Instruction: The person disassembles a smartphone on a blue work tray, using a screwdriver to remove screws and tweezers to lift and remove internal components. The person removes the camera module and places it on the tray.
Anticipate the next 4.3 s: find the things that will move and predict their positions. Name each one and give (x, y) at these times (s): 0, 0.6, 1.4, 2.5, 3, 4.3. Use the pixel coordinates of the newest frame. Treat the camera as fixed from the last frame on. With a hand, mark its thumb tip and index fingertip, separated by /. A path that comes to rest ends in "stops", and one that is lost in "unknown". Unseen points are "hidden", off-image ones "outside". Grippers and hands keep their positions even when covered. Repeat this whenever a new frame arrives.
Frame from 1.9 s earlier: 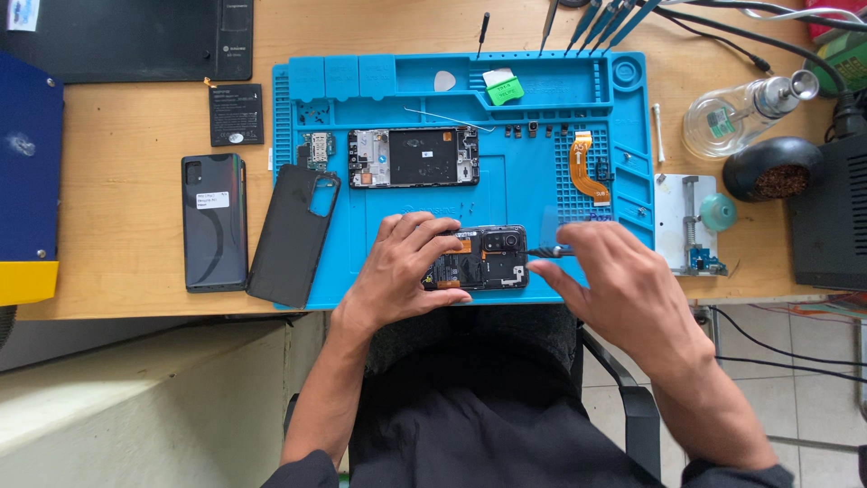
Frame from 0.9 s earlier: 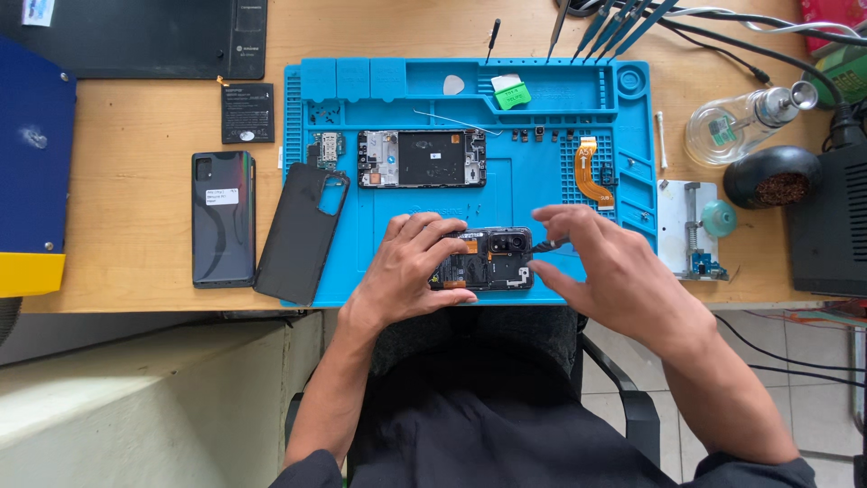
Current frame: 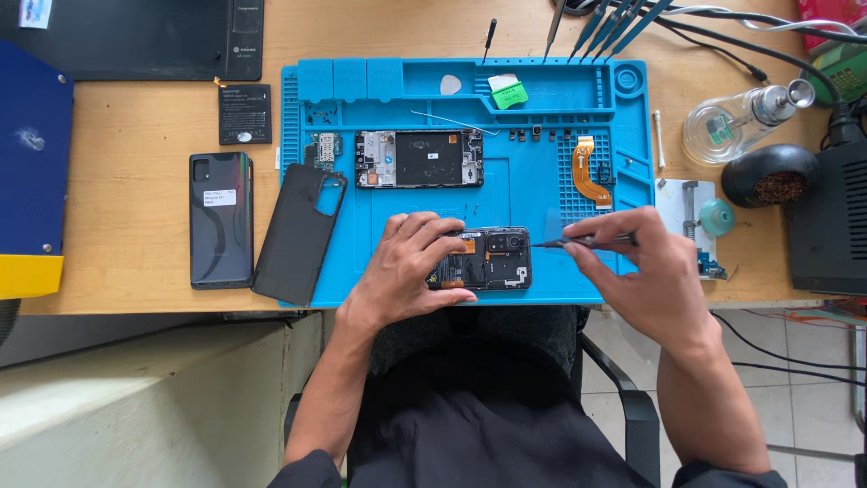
silver precision screwdriver: (583, 241) (598, 255) (600, 262) (560, 253) (545, 244) (574, 243)
left hand: (474, 296)/(465, 250) (510, 255)/(510, 229) (504, 247)/(507, 231) (499, 272)/(499, 242) (491, 279)/(486, 231) (501, 290)/(483, 235)
right hand: (571, 249)/(596, 240) (585, 258)/(622, 257) (588, 260)/(626, 265) (560, 257)/(579, 256) (536, 250)/(546, 238) (568, 254)/(586, 234)

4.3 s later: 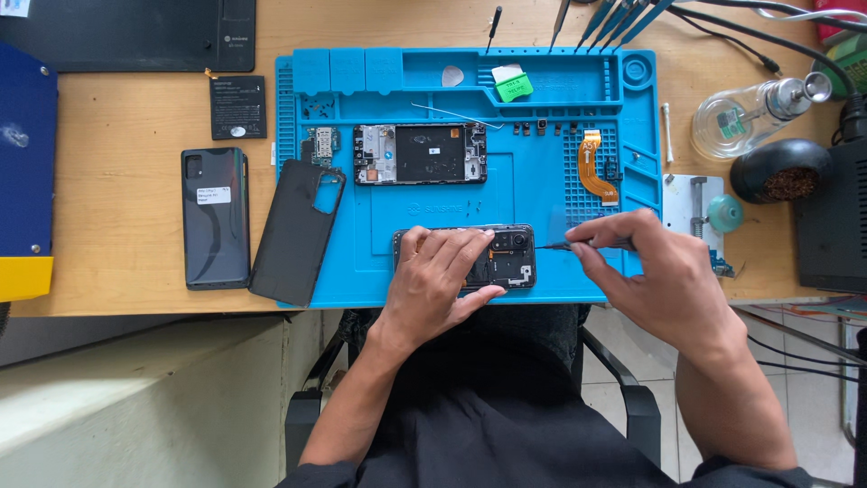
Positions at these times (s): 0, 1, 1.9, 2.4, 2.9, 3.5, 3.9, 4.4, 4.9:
silver precision screwdriver: (583, 245) (565, 267) (532, 260) (532, 265) (537, 261) (566, 262) (578, 261) (577, 271) (513, 260)
left hand: (505, 291)/(487, 235) (501, 287)/(498, 238) (508, 306)/(503, 282) (503, 313)/(499, 295) (505, 312)/(501, 294) (502, 279)/(501, 259) (485, 248)/(489, 245) (517, 193)/(529, 203) (496, 194)/(518, 189)
right hand: (576, 256)/(595, 236) (551, 269)/(573, 274) (521, 264)/(539, 262) (526, 277)/(523, 257) (533, 272)/(519, 245) (558, 277)/(573, 262) (561, 262)/(592, 258) (551, 271)/(579, 272) (513, 275)/(519, 269)

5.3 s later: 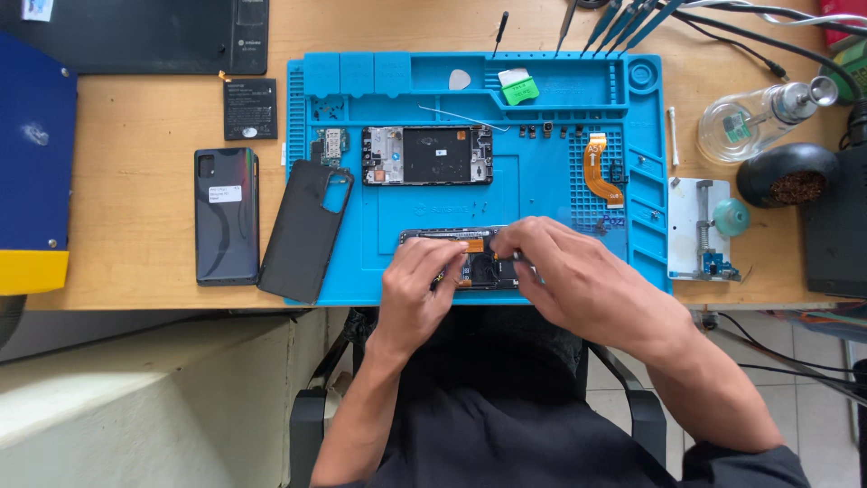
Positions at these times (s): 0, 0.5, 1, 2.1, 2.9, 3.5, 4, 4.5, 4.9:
silver precision screwdriver: (512, 253) (519, 249) (524, 255) (586, 275) (568, 265) (563, 272) (566, 267) (573, 273) (597, 273)
left hand: (463, 259)/(469, 248) (473, 266)/(474, 251) (480, 270)/(481, 253) (521, 201)/(524, 203) (507, 273)/(516, 256) (506, 276)/(512, 261) (512, 277)/(517, 264) (517, 280)/(519, 262) (525, 279)/(526, 268)
right hand: (508, 265)/(499, 249) (515, 261)/(510, 228) (520, 276)/(525, 247) (572, 278)/(592, 277) (548, 271)/(564, 252) (561, 283)/(546, 269) (566, 277)/(554, 246) (567, 286)/(562, 273) (576, 276)/(597, 265)

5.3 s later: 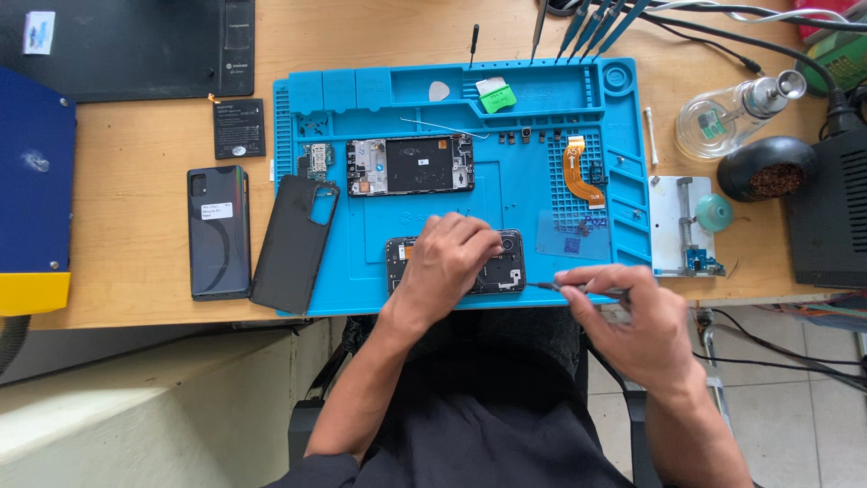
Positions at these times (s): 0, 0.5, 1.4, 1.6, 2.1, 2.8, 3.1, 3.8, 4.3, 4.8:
silver precision screwdriver: (585, 289) (567, 293) (539, 285) (546, 285) (548, 290) (555, 275) (555, 282) (555, 289) (552, 288) (533, 292)
left hand: (495, 246)/(497, 241) (510, 211)/(512, 209) (488, 271)/(486, 247) (491, 286)/(486, 264) (504, 303)/(503, 273) (511, 301)/(510, 278) (516, 293)/(513, 283) (499, 226)/(503, 225) (500, 202)/(518, 193) (501, 203)/(516, 191)
right hand: (565, 292)/(589, 289) (550, 295)/(572, 296) (538, 293)/(543, 286) (526, 294)/(549, 281) (546, 299)/(530, 285) (538, 289)/(543, 265) (546, 289)/(559, 277) (544, 295)/(566, 292) (541, 295)/(561, 292) (525, 301)/(535, 297)

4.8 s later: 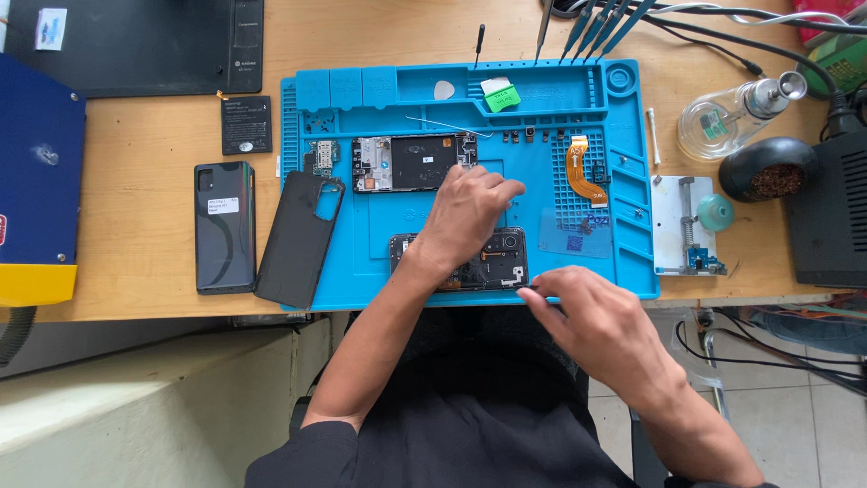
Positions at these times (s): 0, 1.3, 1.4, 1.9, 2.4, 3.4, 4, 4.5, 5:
silver precision screwdriver: (536, 287) (524, 283) (527, 279) (533, 282) (543, 281) (481, 274) (505, 278) (498, 277) (495, 278)
left hand: (505, 201)/(520, 190) (495, 302)/(495, 273) (495, 301)/(493, 271) (498, 300)/(496, 273) (500, 289)/(498, 285) (480, 261)/(480, 261) (506, 210)/(509, 201) (471, 257)/(480, 253) (470, 293)/(480, 275)
right hand: (529, 296)/(539, 292) (512, 294)/(515, 264) (517, 285)/(522, 271) (520, 291)/(524, 275) (537, 293)/(551, 280) (494, 303)/(487, 305) (498, 291)/(507, 268) (488, 294)/(489, 267) (491, 296)/(495, 259)

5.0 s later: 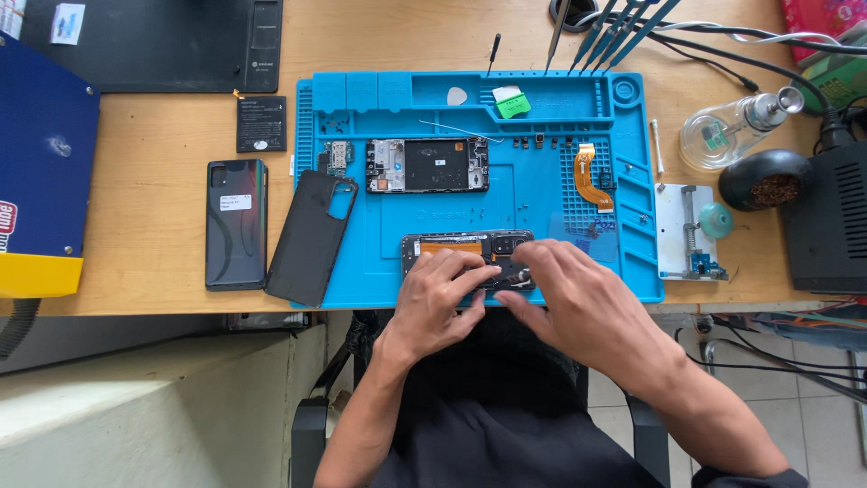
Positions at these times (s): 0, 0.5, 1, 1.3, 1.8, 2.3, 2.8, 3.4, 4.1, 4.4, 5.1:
silver precision screwdriver: (512, 277) (513, 275) (544, 279) (611, 260) (607, 278) (655, 251) (602, 37) (589, 29) (589, 22) stops
dark metal tweezers: (557, 34) (557, 34) (557, 34) (557, 34) (557, 34) (557, 34) (557, 34) (557, 34) (573, 23) stops
left hand: (483, 292)/(494, 275) (503, 302)/(496, 275) (496, 283)/(495, 282) (495, 267)/(488, 258) (506, 210)/(513, 213) (509, 227)/(510, 202) (509, 261)/(496, 231) (548, 115)/(542, 62) (571, 53)/(564, 55) (567, 52)/(568, 46) (564, 84)/(559, 42)
right hand: (508, 294)/(513, 257) (519, 293)/(518, 274) (541, 287)/(554, 279) (614, 269)/(644, 267) (607, 275)/(636, 283) (661, 246)/(726, 231) (603, 31)/outside (585, 28)/outside (576, 40)/outside (573, 42)/outside (678, 89)/(695, 71)

